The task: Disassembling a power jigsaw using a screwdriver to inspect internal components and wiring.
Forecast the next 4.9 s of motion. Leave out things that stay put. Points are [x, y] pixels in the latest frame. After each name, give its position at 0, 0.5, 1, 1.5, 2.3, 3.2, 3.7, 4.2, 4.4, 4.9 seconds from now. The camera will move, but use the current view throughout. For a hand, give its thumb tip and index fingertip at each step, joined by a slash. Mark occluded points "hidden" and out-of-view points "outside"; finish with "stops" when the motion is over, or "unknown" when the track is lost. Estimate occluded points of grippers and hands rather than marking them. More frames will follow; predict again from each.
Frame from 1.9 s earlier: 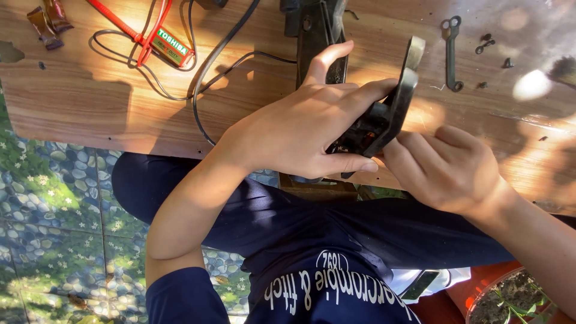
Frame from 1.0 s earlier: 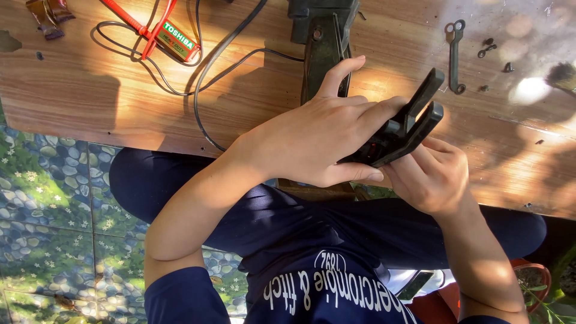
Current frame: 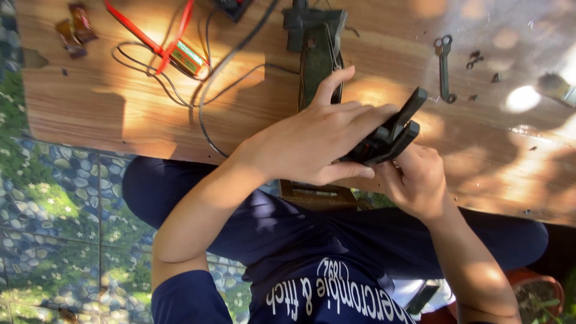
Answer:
black tool housing with yellow labels: [320, 72] [320, 72] [320, 72] [320, 72] [320, 72] [320, 72] [320, 72] [320, 72] [320, 72] [346, 88]
black forked cover plate with wired switch: [385, 140] [386, 133] [390, 138] [387, 128] [388, 127] [410, 101] [397, 94] [397, 94] [397, 94] [394, 89]
clear-handled screwdriver: hidden hidden hidden [392, 162] hidden [439, 168] [438, 139] [434, 140] [432, 139] [395, 146]
left hand: [368, 175]/[393, 109] [374, 173]/[390, 104] [376, 175]/[398, 102] [371, 179]/[392, 102] [371, 170]/[394, 100] [362, 177]/[365, 154] unknown
right hand: [382, 164]/[383, 157] [378, 150]/[380, 143] [382, 153]/[377, 160] [378, 160]/[383, 152] [379, 157]/[381, 146] [421, 109]/[419, 123] [417, 129]/[410, 122] [411, 130]/[405, 123] [410, 130]/[405, 123] [375, 138]/[384, 141]

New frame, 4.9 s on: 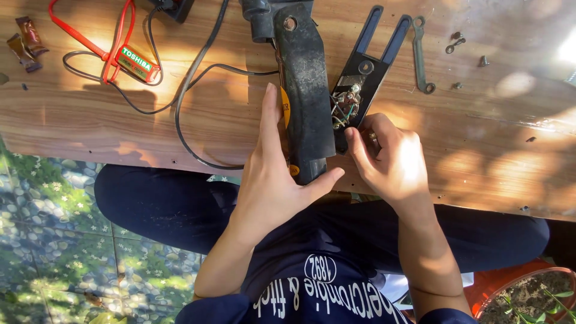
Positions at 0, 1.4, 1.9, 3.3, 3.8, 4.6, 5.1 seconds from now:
black tool housing with yellow labels: [304, 86] [277, 73] [278, 64] [286, 55] [271, 49] [251, 39] [233, 57]
black forked cover plate with wired switch: [362, 81] [347, 71] [326, 103] [326, 103] [326, 103] [334, 52] [337, 52]
clear-handled screwdriver: [373, 141] [382, 124] [404, 118] hidden [410, 64] [384, 71] [397, 34]
left hand: [337, 172]/[267, 91] [274, 151]/[242, 76] [270, 151]/[251, 78] [283, 151]/[267, 77] [281, 142]/[254, 76] [285, 118]/[239, 60] [286, 135]/[223, 80]
right hand: [351, 133]/[361, 136] [372, 107]/[361, 114] [371, 96]/[368, 80] [309, 31]/outside [375, 62]/[377, 52] [363, 67]/[360, 41] [412, 53]/[401, 50]

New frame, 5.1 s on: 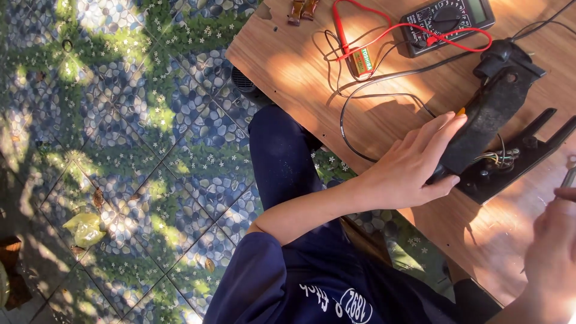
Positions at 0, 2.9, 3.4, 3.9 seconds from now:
black tool housing with yellow labels: [486, 112] [445, 152] [447, 141] [455, 129]
left hand: [452, 181]/[461, 118] [452, 201]/[469, 191] [467, 233]/[476, 186] [477, 248]/[487, 208]

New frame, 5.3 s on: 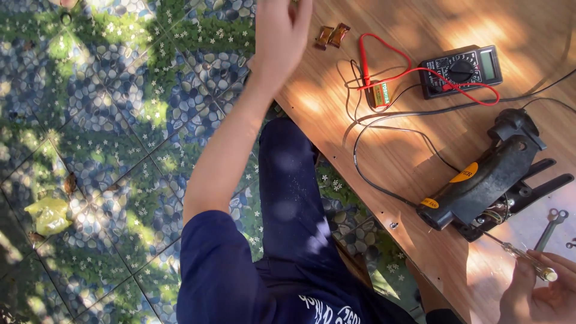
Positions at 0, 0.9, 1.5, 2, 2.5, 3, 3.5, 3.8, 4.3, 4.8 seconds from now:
black tool housing with yellow labels: [486, 177] [486, 177] [486, 177] [486, 177] [486, 177] [486, 177] [486, 177] [486, 177] [476, 230] [453, 212]
black forked cover plate with wired switch: [513, 200] [513, 200] [513, 200] [513, 200] [513, 200] [513, 200] [513, 200] [513, 200] [513, 263] [487, 261]
clear-handled screwdriver: [524, 257] [533, 282] [541, 288] [539, 294] [537, 295] [531, 296] [526, 304] outside outside outside
left hand: [320, 15]/[323, 22] [302, 242]/[305, 217] [312, 205]/[308, 177] [314, 186]/[311, 159] [312, 185]/[309, 159] [323, 180]/[328, 173] [514, 247]/[545, 249] [494, 281]/[524, 259] [496, 323]/[518, 309] [461, 280]/[491, 283]
right hand: [526, 263]/[544, 258] [545, 293]/[545, 284] [548, 302]/[558, 290] [547, 305]/[570, 300] [545, 302]/[567, 301] [536, 300]/[560, 303] [533, 313]/[552, 306] outside outside outside

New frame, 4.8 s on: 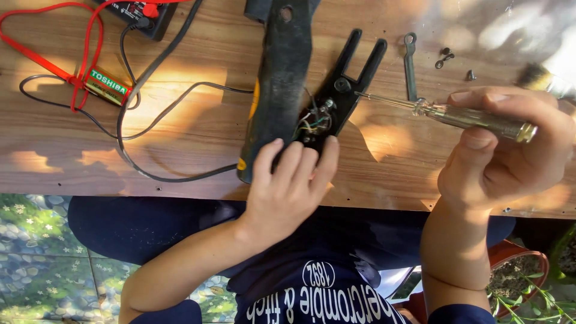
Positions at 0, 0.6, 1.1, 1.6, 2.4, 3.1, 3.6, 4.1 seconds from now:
black tool housing with yellow labels: [279, 86] [260, 65] [299, 89] [310, 84] [322, 76] [322, 64] [311, 51] [307, 55]
black forked cover plate with wired switch: [336, 99] [331, 121] [346, 121] [355, 118] [353, 117] [345, 113] [335, 103] [344, 105]
clear-handled screwdriver: [455, 114] [499, 124] [429, 149] [436, 150] [401, 140] [380, 124] [399, 106] [418, 87]
left hand: [312, 158]/[326, 138] [292, 148]/[298, 141] [302, 161]/[309, 155] [304, 150]/[302, 158] [303, 158]/[310, 150] [305, 165]/[319, 142] [294, 154]/[316, 135] [295, 155]/[308, 140]
right hand: [479, 125]/[504, 104] [550, 154]/[548, 130] [463, 171]/[473, 135] [466, 167]/[472, 138] [413, 136]/[429, 110] [370, 136]/[377, 114] [401, 118]/[379, 91] [424, 98]/[451, 76]

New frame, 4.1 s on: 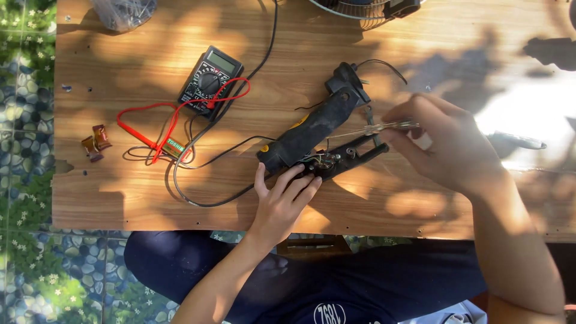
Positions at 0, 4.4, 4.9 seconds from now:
black tool housing with yellow labels: [311, 129] [381, 143] [381, 143]
black forked cover plate with wired switch: [342, 157] [449, 197] [449, 197]
clear-handled screwdriver: [378, 129] [567, 184] [567, 184]
left hand: [310, 192]/[318, 178] [99, 253]/[104, 243] [130, 267]/[148, 247]

